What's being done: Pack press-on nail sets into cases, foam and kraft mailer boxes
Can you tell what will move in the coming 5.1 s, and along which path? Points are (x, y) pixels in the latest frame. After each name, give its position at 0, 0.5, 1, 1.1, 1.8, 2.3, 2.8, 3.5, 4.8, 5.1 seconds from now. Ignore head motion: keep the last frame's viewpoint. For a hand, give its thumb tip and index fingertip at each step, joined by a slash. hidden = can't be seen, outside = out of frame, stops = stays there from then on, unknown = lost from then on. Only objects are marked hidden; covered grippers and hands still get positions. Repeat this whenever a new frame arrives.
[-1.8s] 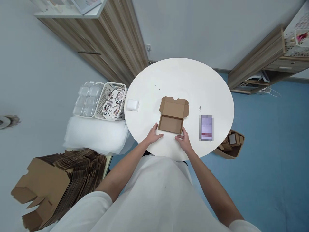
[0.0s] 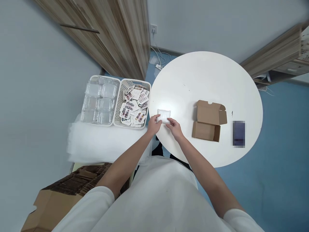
kraft mailer box: (208, 126) (208, 126) (208, 126) (208, 126) (208, 126) (208, 126) (210, 131) (208, 136) (203, 140) (203, 141)
white foam-wrapped packet: (164, 116) (182, 126) (218, 136) (220, 136) (220, 145) (229, 152) (229, 152) (229, 152) hidden hidden
left hand: (160, 121)/(160, 115) (174, 127)/(173, 121) (202, 136)/(203, 129) (204, 137)/(205, 130) (204, 149)/(203, 140) (198, 123)/(194, 122) (197, 126)/(199, 123) (192, 128)/(196, 125) (193, 150)/(192, 138) (194, 156)/(194, 140)
right hand: (167, 124)/(167, 119) (182, 133)/(181, 126) (210, 138)/(207, 134) (211, 138)/(209, 134) (206, 149)/(204, 140) (234, 127)/(220, 122) (236, 130)/(223, 123) (236, 135)/(221, 129) (214, 155)/(216, 142) (213, 158)/(215, 144)

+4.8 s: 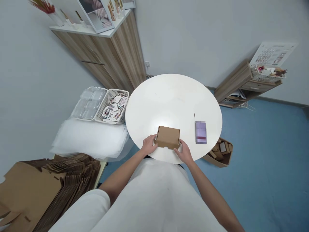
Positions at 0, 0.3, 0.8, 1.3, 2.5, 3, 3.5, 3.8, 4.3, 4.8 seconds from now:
kraft mailer box: (168, 137) (168, 138) (169, 137) (170, 137) (169, 136) (164, 141) (162, 144) (162, 145) (165, 146) (221, 166)
left hand: (157, 144)/(157, 135) (157, 150)/(158, 135) (160, 136)/(159, 130) (160, 136)/(159, 128) (158, 135)/(158, 133) (155, 146)/(155, 139) (154, 146)/(152, 138) (154, 147)/(153, 137) (161, 144)/(159, 134) (220, 165)/(213, 152)
right hand: (175, 149)/(179, 139) (174, 153)/(178, 140) (181, 139)/(180, 133) (181, 136)/(179, 133) (179, 139)/(179, 134) (173, 152)/(175, 142) (168, 152)/(173, 145) (168, 153)/(173, 145) (170, 155)/(174, 147) (228, 173)/(229, 170)

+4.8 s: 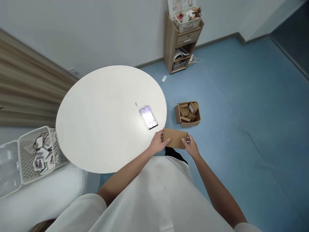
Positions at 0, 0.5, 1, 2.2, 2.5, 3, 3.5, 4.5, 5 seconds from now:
kraft mailer box: (175, 139) (207, 115) (195, 115) hidden hidden hidden hidden hidden hidden
card of purple press-on nails: hidden hidden hidden hidden hidden (38, 169) (46, 165) (29, 170) (70, 165)
left hand: (170, 140)/(164, 130) (204, 119)/(196, 111) (180, 134)/(177, 126) (101, 165)/(100, 160) (67, 182)/(66, 176) (42, 179)/(43, 175) (53, 165)/(50, 161) (37, 167)/(38, 163) (72, 167)/(79, 164)
right hand: (183, 140)/(186, 134) (212, 121)/(219, 117) (192, 128)/(197, 121) (114, 145)/(113, 140) (84, 161)/(83, 159) (56, 170)/(50, 168) (55, 164)/(51, 162) (36, 169)/(34, 162) (74, 163)/(81, 155)

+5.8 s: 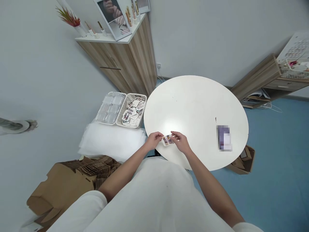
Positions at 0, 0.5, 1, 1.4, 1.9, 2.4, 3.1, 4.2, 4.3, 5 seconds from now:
card of purple press-on nails: (168, 140) (165, 135) (161, 138) (159, 136) (154, 132) (154, 132) (153, 125) (152, 122) stops
left hand: (163, 138)/(163, 138) (161, 137)/(161, 138) (156, 135)/(158, 137) (154, 134)/(156, 132) (151, 136)/(152, 130) (151, 139)/(152, 131) (149, 136)/(151, 129) (149, 134)/(150, 125) (149, 135)/(150, 126) (154, 151)/(154, 144)
right hand: (171, 138)/(170, 133) (170, 135)/(170, 135) (165, 146)/(163, 136) (162, 143)/(162, 135) (156, 138)/(157, 132) (156, 139)/(157, 132) (151, 137)/(153, 131) (153, 135)/(155, 127) (154, 136)/(156, 129) (167, 152)/(164, 143)

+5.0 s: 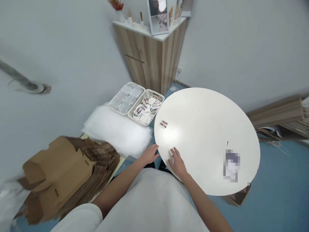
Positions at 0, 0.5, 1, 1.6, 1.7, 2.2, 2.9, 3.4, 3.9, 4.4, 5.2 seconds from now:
clear hinged plastic case: hidden hidden hidden (133, 91) (133, 91) (136, 93) (131, 95) (131, 135) (164, 157) (196, 165) (199, 158)
left hand: (159, 155)/(160, 148) (139, 158)/(138, 148) (122, 147)/(124, 136) (129, 101)/(127, 95) (130, 97)/(128, 91) (134, 94)/(132, 86) (128, 97)/(126, 89) (127, 140)/(127, 138) (159, 158)/(159, 155) (198, 160)/(197, 150) (195, 157)/(193, 152)
right hand: (171, 161)/(171, 150) (158, 156)/(156, 152) (138, 139)/(138, 135) (139, 101)/(141, 96) (140, 95)/(144, 90) (139, 92)/(139, 90) (135, 95)/(135, 93) (136, 135)/(140, 125) (172, 163)/(175, 152) (205, 167)/(202, 161) (202, 169)/(205, 163)

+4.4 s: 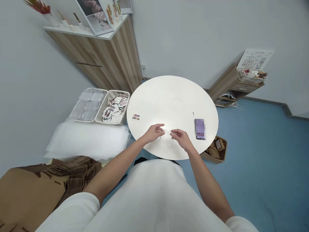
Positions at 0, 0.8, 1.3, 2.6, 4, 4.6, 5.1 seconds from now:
clear hinged plastic case: (166, 137) (170, 132) (169, 134) (172, 135) (171, 136) (168, 135) (168, 134)
left hand: (166, 133)/(166, 126) (165, 133)/(164, 130) (165, 132)/(166, 130) (169, 143)/(170, 129) (165, 144)/(166, 138) (163, 142)/(162, 137) unknown
right hand: (172, 135)/(171, 132) (173, 139)/(176, 134) (172, 143)/(171, 133) (172, 143)/(174, 135) (179, 131)/(173, 133) (171, 144)/(172, 140) (171, 145)/(173, 140)

